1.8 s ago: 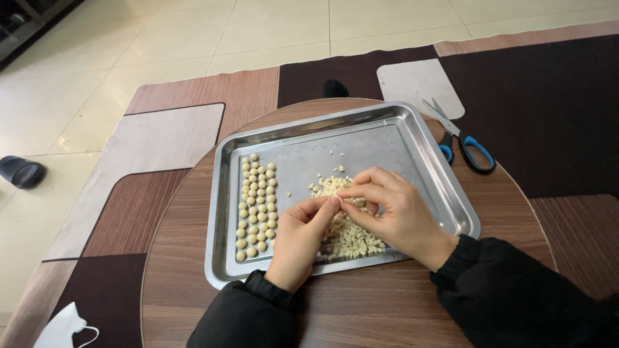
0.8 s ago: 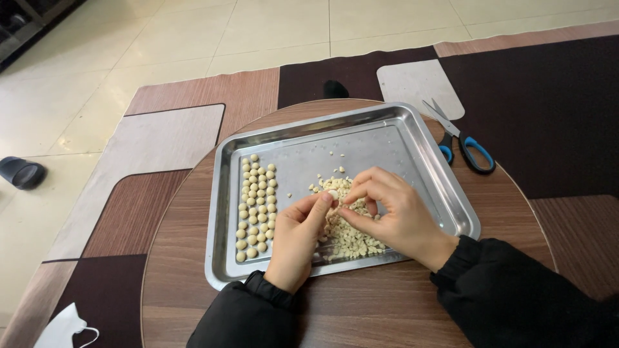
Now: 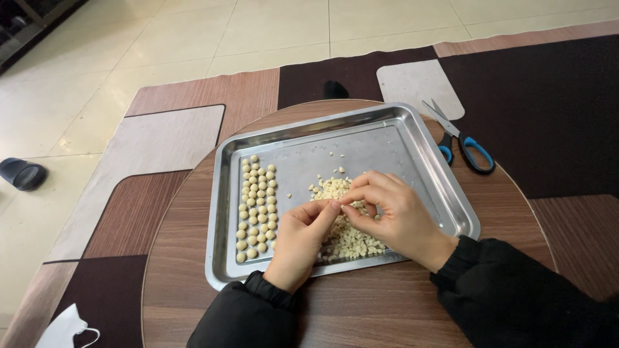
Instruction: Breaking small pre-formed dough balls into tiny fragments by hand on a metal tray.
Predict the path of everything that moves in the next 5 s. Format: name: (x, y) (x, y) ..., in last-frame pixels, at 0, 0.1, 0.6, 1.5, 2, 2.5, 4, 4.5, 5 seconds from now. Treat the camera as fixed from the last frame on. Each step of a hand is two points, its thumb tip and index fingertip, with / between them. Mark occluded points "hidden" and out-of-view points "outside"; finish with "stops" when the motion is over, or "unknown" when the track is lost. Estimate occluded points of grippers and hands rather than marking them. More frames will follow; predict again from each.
right hand: (346, 213)/(342, 208) (347, 214)/(344, 209) (350, 213)/(361, 222) (345, 215)/(345, 210) (353, 214)/(359, 225) (347, 210)/(342, 200) (347, 210)/(342, 202) (356, 213)/(356, 214) (341, 223)/(349, 221)

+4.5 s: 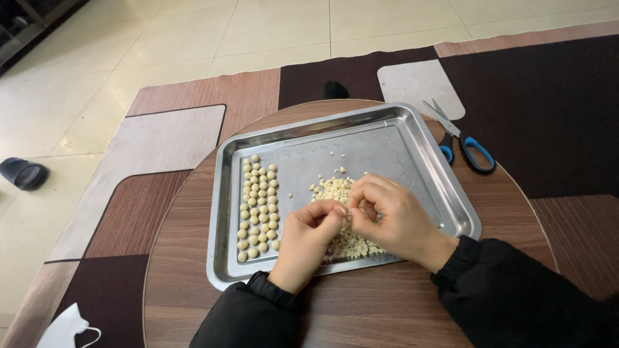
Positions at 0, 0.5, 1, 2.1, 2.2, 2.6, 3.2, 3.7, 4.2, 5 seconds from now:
small pale dough ball: (346, 211) (337, 197) (343, 202) (337, 198) (338, 199) (339, 203) (346, 209) (344, 204) hidden hidden
small pale dough ball: (273, 167) (273, 167) (273, 167) (273, 167) (273, 167) (273, 167) (273, 167) (273, 167) (284, 169) (304, 172)
left hand: (338, 213)/(346, 213) (328, 202)/(339, 201) (335, 206)/(344, 206) (331, 203)/(340, 202) (333, 204)/(342, 204) (334, 206)/(344, 210) (340, 214)/(340, 214) (343, 218)/(346, 212) (267, 164)/(267, 161) (303, 182)/(303, 176)
right hand: (356, 214)/(357, 214) (342, 224)/(350, 221) (350, 210)/(347, 205) (345, 220)/(354, 219) (345, 216)/(347, 205) (346, 212)/(343, 207) (354, 210)/(356, 212) (349, 208)/(350, 208) (350, 193)/(354, 211) (351, 195)/(352, 196)

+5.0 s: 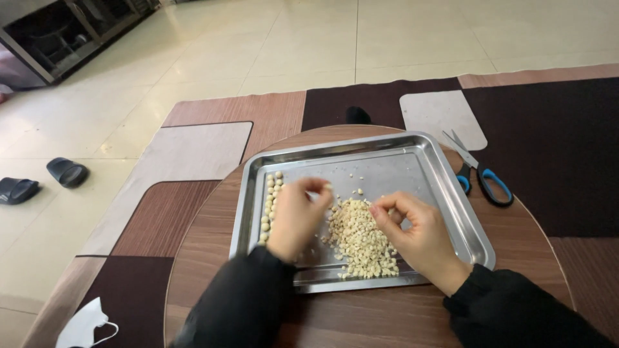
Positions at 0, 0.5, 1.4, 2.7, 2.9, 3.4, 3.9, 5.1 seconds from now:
small pale dough ball: (328, 187) (360, 216) (359, 216) (365, 219) (365, 221) (356, 215) (364, 220) (361, 220)
left hand: (327, 196)/(326, 191) (359, 225)/(365, 218) (353, 221)/(357, 212) (359, 228)/(361, 212) (361, 229)/(362, 212) (353, 225)/(355, 211) (358, 228)/(363, 214) (356, 225)/(360, 217)
right hand: (372, 211)/(373, 212) (368, 228)/(363, 220) (375, 227)/(376, 228) (373, 231)/(368, 219) (373, 234)/(370, 228) (383, 231)/(381, 231) (368, 233)/(367, 219) (368, 238)/(382, 240)

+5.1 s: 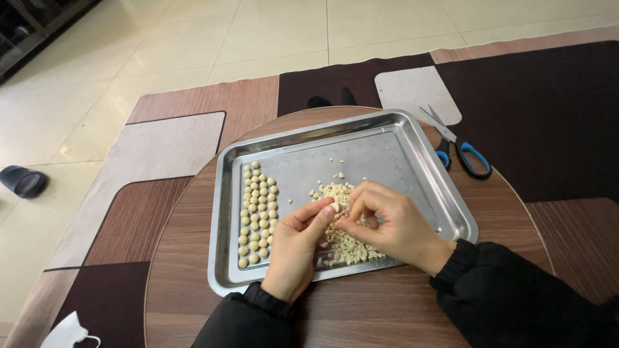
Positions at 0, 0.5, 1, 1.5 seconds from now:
right hand: (342, 225)/(357, 227) (342, 221)/(337, 215) (345, 225)/(345, 223) (342, 227)/(355, 227)

